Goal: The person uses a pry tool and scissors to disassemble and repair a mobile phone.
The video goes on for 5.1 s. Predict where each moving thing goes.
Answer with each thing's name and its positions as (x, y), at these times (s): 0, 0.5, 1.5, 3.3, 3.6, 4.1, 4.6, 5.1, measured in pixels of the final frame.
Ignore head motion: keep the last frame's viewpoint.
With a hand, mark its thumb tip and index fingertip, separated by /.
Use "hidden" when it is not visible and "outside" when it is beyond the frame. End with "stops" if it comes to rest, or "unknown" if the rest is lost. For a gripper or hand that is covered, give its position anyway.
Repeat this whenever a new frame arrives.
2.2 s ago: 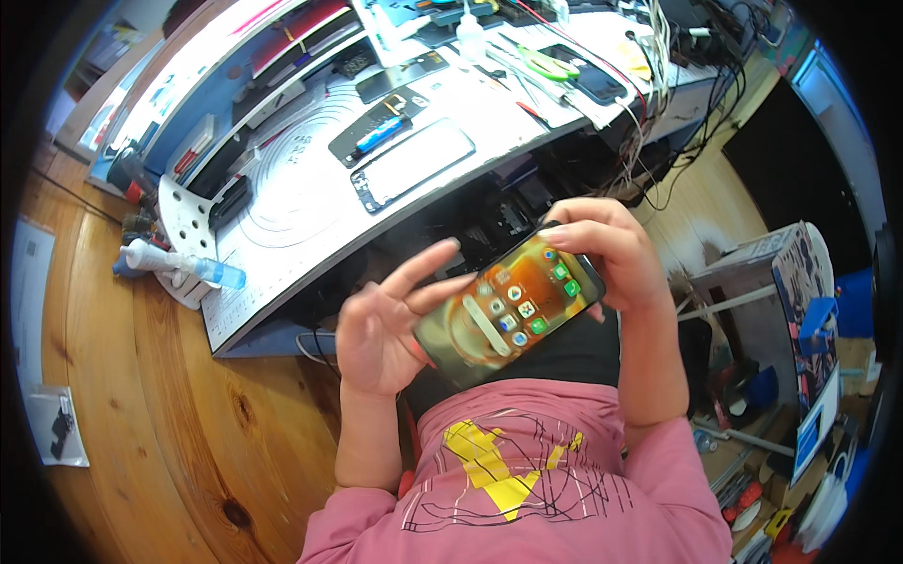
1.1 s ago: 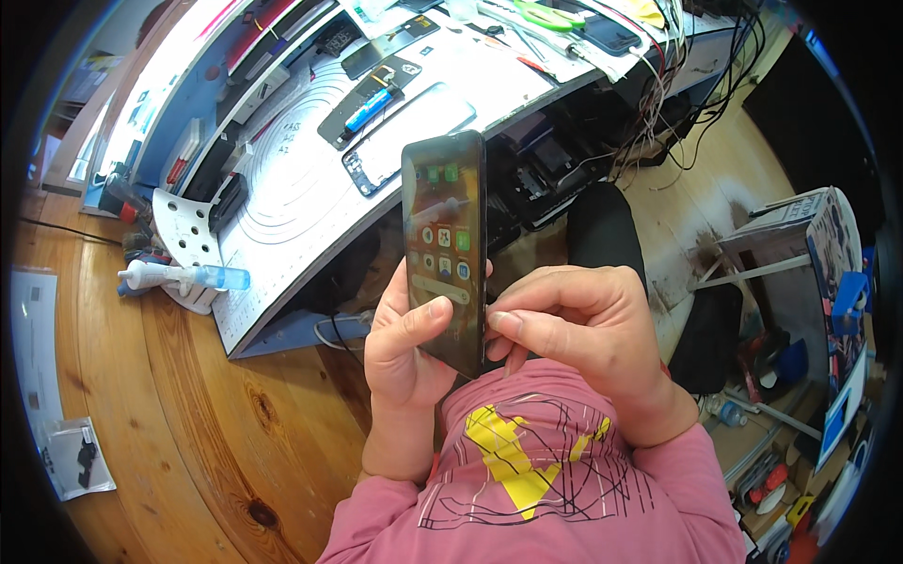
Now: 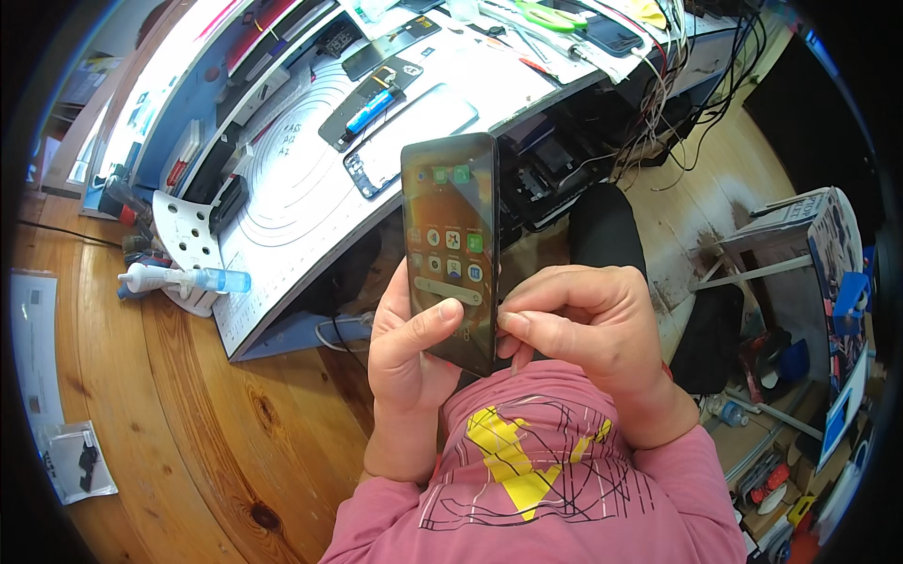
black smartphone without back cover: (450, 250) (451, 249) (452, 249) (465, 244) (465, 242) (468, 242) (471, 243) (451, 238)
right hand: (518, 322)/(503, 316) (519, 322)/(504, 316) (520, 317)/(504, 315) (530, 290)/(512, 287) stops

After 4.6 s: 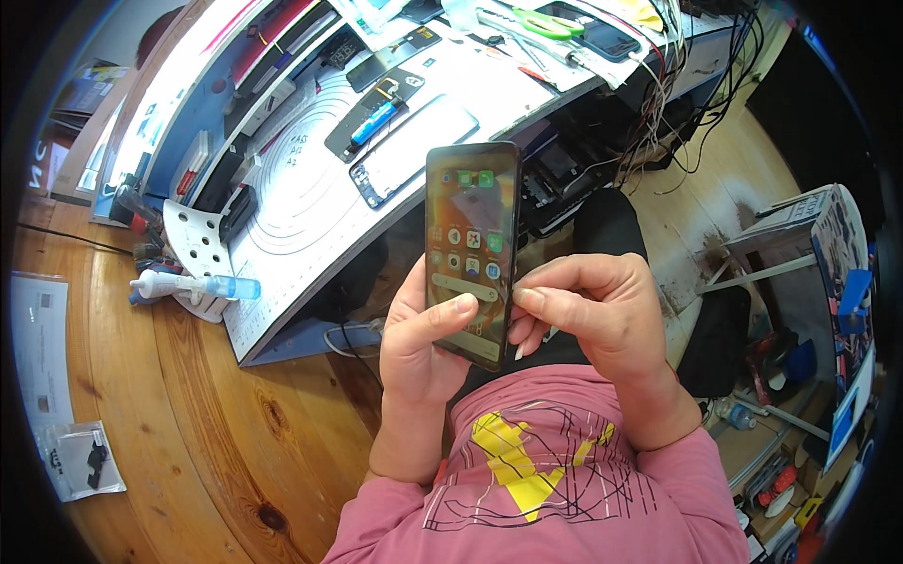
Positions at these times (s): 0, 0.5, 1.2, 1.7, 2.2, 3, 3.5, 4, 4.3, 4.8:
black smartphone without back cover: (471, 251) (453, 245) (466, 252) (460, 253) (477, 257) (461, 253) (445, 250) (410, 241) (264, 170) (284, 176)
left hand: (460, 297)/(471, 248) (456, 302)/(454, 246) (463, 305)/(469, 250) (461, 307)/(459, 249) (457, 309)/(488, 263) (454, 308)/(466, 254) (443, 299)/(452, 248) (413, 274)/(412, 227) (276, 190)/(268, 167) (281, 196)/(266, 179)

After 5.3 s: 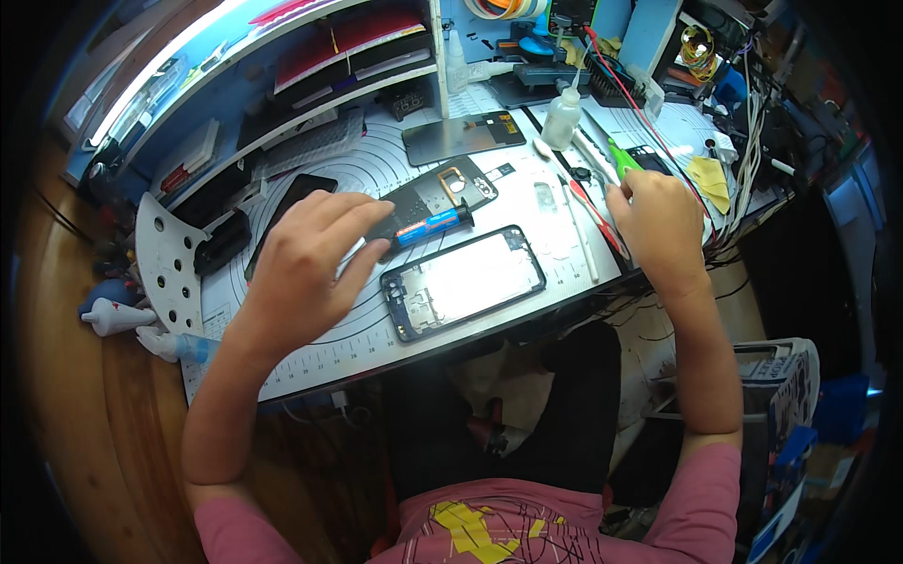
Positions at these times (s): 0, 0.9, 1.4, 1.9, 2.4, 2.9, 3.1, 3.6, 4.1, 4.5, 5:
black smartphone without back cover: (292, 211) (298, 223) (298, 225) (292, 201) (317, 223) (331, 232) (331, 239) stops
white-handled craft knife: (581, 233) (581, 233) (575, 214) (623, 239) (597, 254) (635, 287) (652, 320) (639, 334) (652, 327) (684, 312) (691, 294)
left hand: (371, 243)/(382, 208) (313, 232)/(283, 193) (310, 231)/(282, 192) (284, 171)/(306, 172) (295, 186)/(347, 187) (303, 196)/(350, 194) stops
right hand: (619, 192)/(632, 200) (608, 196)/(621, 203) (589, 237)/(588, 225) (663, 282)/(624, 216) (647, 258)/(621, 254) (660, 283)/(638, 272) (647, 313)/(651, 298) (629, 323)/(641, 316) (645, 313)/(654, 306) (670, 301)/(671, 296) (675, 282)/(671, 281)

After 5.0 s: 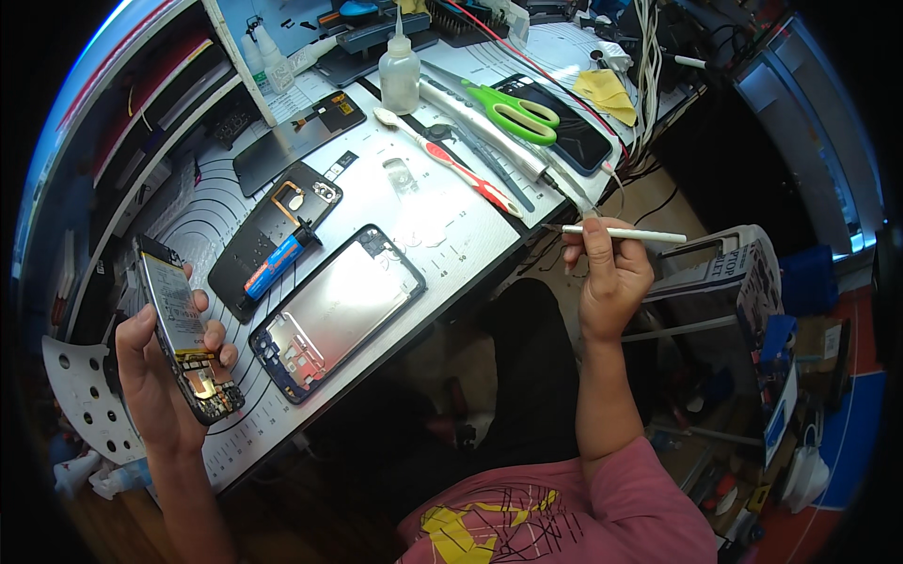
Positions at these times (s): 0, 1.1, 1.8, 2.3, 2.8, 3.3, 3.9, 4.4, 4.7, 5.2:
black smartphone without back cover: (182, 329) (198, 322) (234, 331) (193, 346) (156, 320) (205, 310) (254, 335) (267, 342) stops
white-handled craft knife: (615, 233) (592, 250) (317, 342) (354, 301) (339, 351) (380, 260) (329, 250) (346, 339) (355, 331) (357, 331)
left hand: (142, 302)/(188, 265) (166, 303)/(194, 278) (216, 332)/(221, 271) (166, 307)/(218, 275) (135, 342)/(128, 294) (175, 350)/(172, 328) (277, 419)/(278, 299) (308, 417)/(266, 299) (308, 408)/(259, 298) (305, 404)/(259, 295)
right hand: (592, 223)/(586, 222) (591, 247)/(565, 238) (297, 365)/(291, 325) (340, 316)/(333, 275) (343, 365)/(312, 344) (387, 265)/(352, 260) (322, 310)/(300, 288) (322, 362)/(335, 308) (325, 349)/(338, 309) (320, 344)/(331, 310)

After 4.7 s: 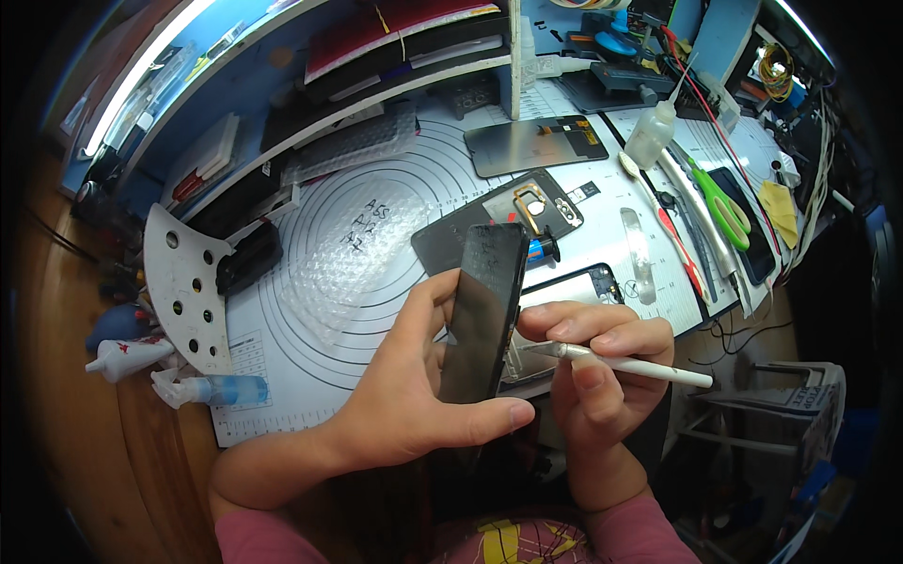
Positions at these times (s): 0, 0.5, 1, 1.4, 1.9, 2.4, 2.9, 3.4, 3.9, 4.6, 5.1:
black smartphone without back cover: (483, 330) (480, 327) (480, 328) (480, 328) (477, 325) (471, 320) (473, 321) (490, 341) (490, 343) (442, 315) (418, 305)
white-handled craft knife: (617, 362) (615, 363) (614, 360) (613, 358) (629, 364) (586, 394) (624, 395) (617, 374) (616, 372) (740, 375) (728, 366)
left hand: (526, 412)/(474, 281) (526, 408)/(476, 279) (526, 406)/(472, 279) (527, 406)/(473, 280) (522, 399)/(476, 282) (520, 390)/(477, 280) (519, 395)/(475, 282) (527, 416)/(490, 296) (523, 416)/(494, 294) (471, 364)/(451, 258) (454, 351)/(430, 254)

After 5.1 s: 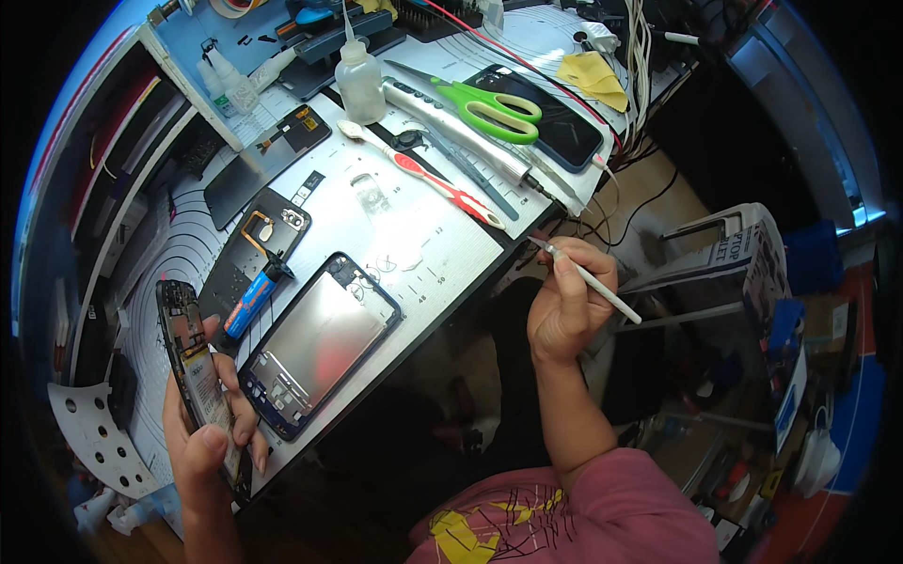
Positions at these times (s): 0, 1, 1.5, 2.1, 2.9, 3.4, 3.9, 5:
black smartphone without back cover: (198, 384) (203, 383) (206, 384) (251, 387) (258, 394) (262, 391) stops
white-handled craft knife: (586, 276) (614, 222) (617, 219) (420, 394) (311, 374) stops
left hand: (212, 420)/(210, 324) (215, 424)/(205, 327) (217, 428)/(213, 329) (281, 455)/(252, 340) (288, 460)/(270, 346) (293, 457)/(268, 343) (287, 458)/(268, 343) (298, 456)/(264, 337)
right hand: (564, 261)/(574, 250) (573, 221)/(567, 217) (586, 220)/(572, 217) (403, 428)/(393, 357) (286, 393)/(276, 369) stops

